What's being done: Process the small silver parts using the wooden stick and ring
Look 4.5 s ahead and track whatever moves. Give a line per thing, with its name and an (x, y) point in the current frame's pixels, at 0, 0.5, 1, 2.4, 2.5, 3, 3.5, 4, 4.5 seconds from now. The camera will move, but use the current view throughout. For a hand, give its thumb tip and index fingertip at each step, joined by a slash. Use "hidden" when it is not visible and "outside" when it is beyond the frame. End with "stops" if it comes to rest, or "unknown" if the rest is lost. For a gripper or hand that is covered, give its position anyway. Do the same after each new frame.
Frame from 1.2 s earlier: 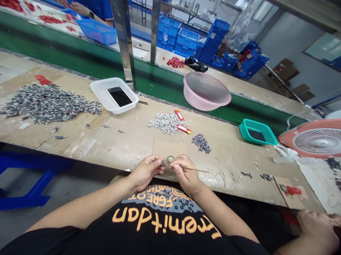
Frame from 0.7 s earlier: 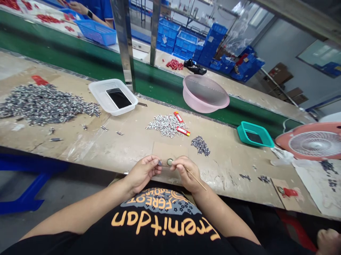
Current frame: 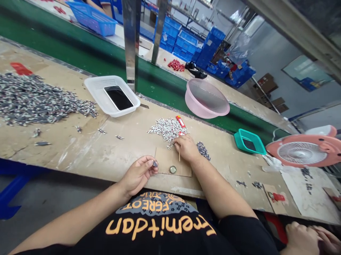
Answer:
thin wooden stick: (179, 152) (175, 156) (175, 174) (201, 165) (200, 164) (193, 185) (193, 177) (198, 181) (196, 188)
small dark gray part: (155, 164) (155, 163) (156, 166) (124, 141) hidden hidden hidden hidden hidden
small dark gray part: hidden hidden hidden hidden hidden (182, 172) (166, 180) (168, 179) (168, 178)
small silver part: hidden (167, 147) (159, 166) (126, 141) hidden hidden hidden hidden hidden
left hand: (153, 162)/(154, 163) (153, 161)/(154, 161) (156, 166)/(156, 163) (124, 139)/(123, 135) (138, 150)/(139, 146) (183, 175)/(180, 169) (166, 176)/(168, 172) (169, 177)/(168, 174) (170, 177)/(168, 175)
right hand: (175, 144)/(173, 143) (168, 148)/(168, 149) (160, 167)/(164, 167) (201, 159)/(200, 159) (200, 158)/(200, 158) (184, 173)/(183, 175) (183, 174)/(177, 174) (189, 176)/(182, 179) (182, 183)/(177, 187)

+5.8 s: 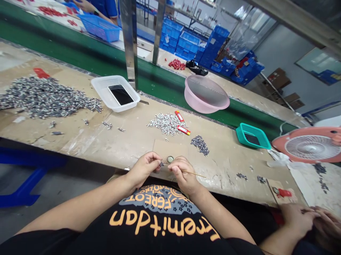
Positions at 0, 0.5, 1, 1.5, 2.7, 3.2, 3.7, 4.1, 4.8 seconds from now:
thin wooden stick: (186, 171) (185, 172) (180, 156) (170, 146) (175, 168) (204, 160) (200, 164) (192, 166) (193, 164)
small dark gray part: (161, 164) (161, 165) (160, 162) (159, 162) (159, 160) (116, 130) hidden hidden hidden
small dark gray part: hidden hidden hidden hidden hidden hidden (191, 152) (170, 160) (166, 161)
small silver part: hidden hidden hidden hidden (161, 161) (118, 131) hidden hidden hidden
left hand: (163, 161)/(161, 161) (163, 161)/(160, 161) (161, 159)/(160, 158) (160, 159)/(158, 158) (159, 160)/(157, 156) (116, 130)/(114, 128) (166, 158)/(168, 152) (169, 161)/(169, 160) (165, 160)/(165, 160)
right hand: (174, 167)/(168, 170) (172, 167)/(167, 171) (173, 146)/(171, 146) (167, 138)/(168, 139) (164, 163)/(165, 162) (204, 153)/(202, 151) (192, 153)/(191, 154) (181, 161)/(175, 158) (183, 160)/(176, 162)

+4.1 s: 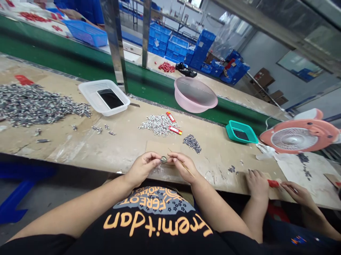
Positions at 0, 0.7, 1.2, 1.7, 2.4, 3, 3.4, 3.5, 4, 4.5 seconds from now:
right hand: (172, 160)/(167, 158) (174, 159)/(168, 162) (168, 162)/(163, 166) (168, 159)/(165, 163) (167, 162)/(162, 166) (168, 162)/(163, 167) (167, 163)/(162, 168) (167, 163)/(163, 168) stops

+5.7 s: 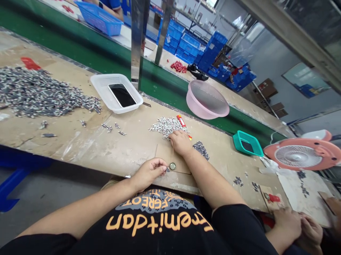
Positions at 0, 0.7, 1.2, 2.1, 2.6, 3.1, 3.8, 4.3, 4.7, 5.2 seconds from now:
thin wooden stick: (173, 146) (164, 147) (181, 171) (186, 176) (212, 171) (207, 167) (186, 195) (189, 176) (196, 176) (194, 181)
small dark gray part: (168, 169) (167, 169) (166, 165) (165, 170) (115, 139) hidden hidden hidden hidden hidden
small dark gray part: hidden hidden hidden hidden hidden hidden (174, 181) (170, 175) stops
small silver part: hidden hidden (169, 163) (167, 171) (117, 140) hidden hidden hidden hidden hidden
left hand: (168, 168)/(167, 168) (167, 167)/(166, 167) (165, 164)/(165, 164) (167, 170)/(164, 167) (116, 140)/(114, 136) unknown
right hand: (171, 139)/(169, 139) (160, 140)/(159, 140) (171, 161)/(168, 161) (174, 168)/(175, 167) (210, 162)/(209, 162) (206, 161)/(204, 160) (178, 184)/(174, 183) (180, 172)/(175, 170) (186, 172)/(180, 174) (183, 177)/(176, 180)

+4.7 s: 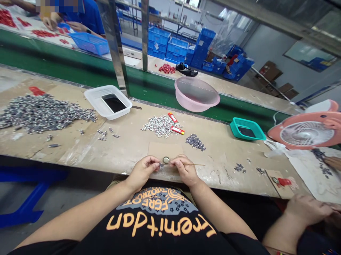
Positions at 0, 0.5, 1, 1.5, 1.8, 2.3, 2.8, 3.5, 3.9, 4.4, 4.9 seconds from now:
thin wooden stick: (185, 164) (182, 168) (185, 165) (184, 168) (183, 168) (181, 170) (169, 151) (145, 134) (145, 133) (162, 157) (163, 170)
small dark gray part: (161, 165) (161, 166) (160, 165) (160, 166) (161, 166) (161, 165) (146, 153) (143, 152) (143, 153) (141, 153) (147, 158)
small silver part: hidden hidden hidden hidden hidden hidden hidden hidden hidden (146, 145) (149, 158)
left hand: (160, 164)/(159, 163) (160, 164)/(159, 163) (160, 163)/(158, 163) (160, 163)/(159, 163) (160, 163)/(158, 163) (159, 163)/(158, 163) (145, 152)/(144, 152) (142, 150)/(141, 150) (141, 150)/(141, 151) (140, 151)/(140, 151) (147, 156)/(146, 155)
right hand: (175, 161)/(170, 165) (171, 165)/(166, 170) (173, 162)/(168, 165) (172, 165)/(167, 168) (171, 166)/(166, 169) (168, 167)/(164, 170) (161, 144)/(159, 143) (141, 127)/(143, 128) (143, 126)/(144, 127) (149, 145)/(147, 146) (155, 160)/(149, 162)

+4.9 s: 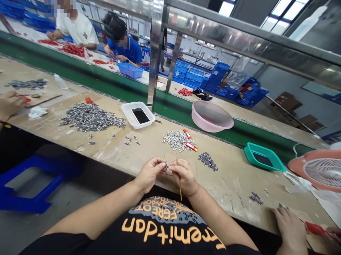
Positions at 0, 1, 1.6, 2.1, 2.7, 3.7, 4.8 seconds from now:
thin wooden stick: (179, 180) (184, 182) (180, 190) (185, 189) (184, 186) (221, 180) (199, 196)
small dark gray part: (166, 166) (167, 167) (161, 162) (167, 171) (170, 175) (139, 143) hidden
small silver part: (168, 166) hidden hidden (171, 173) (171, 176) (141, 144) hidden
left hand: (167, 164)/(165, 163) (167, 166)/(163, 163) (160, 162)/(157, 160) (165, 170)/(163, 167) (170, 178)/(169, 173) (141, 144)/(140, 141) (188, 178)/(187, 175)
right hand: (173, 169)/(168, 169) (177, 169)/(176, 167) (174, 178)/(172, 176) (174, 175)/(173, 175) (173, 177)/(174, 176) (220, 173)/(217, 170) (190, 181)/(190, 181)

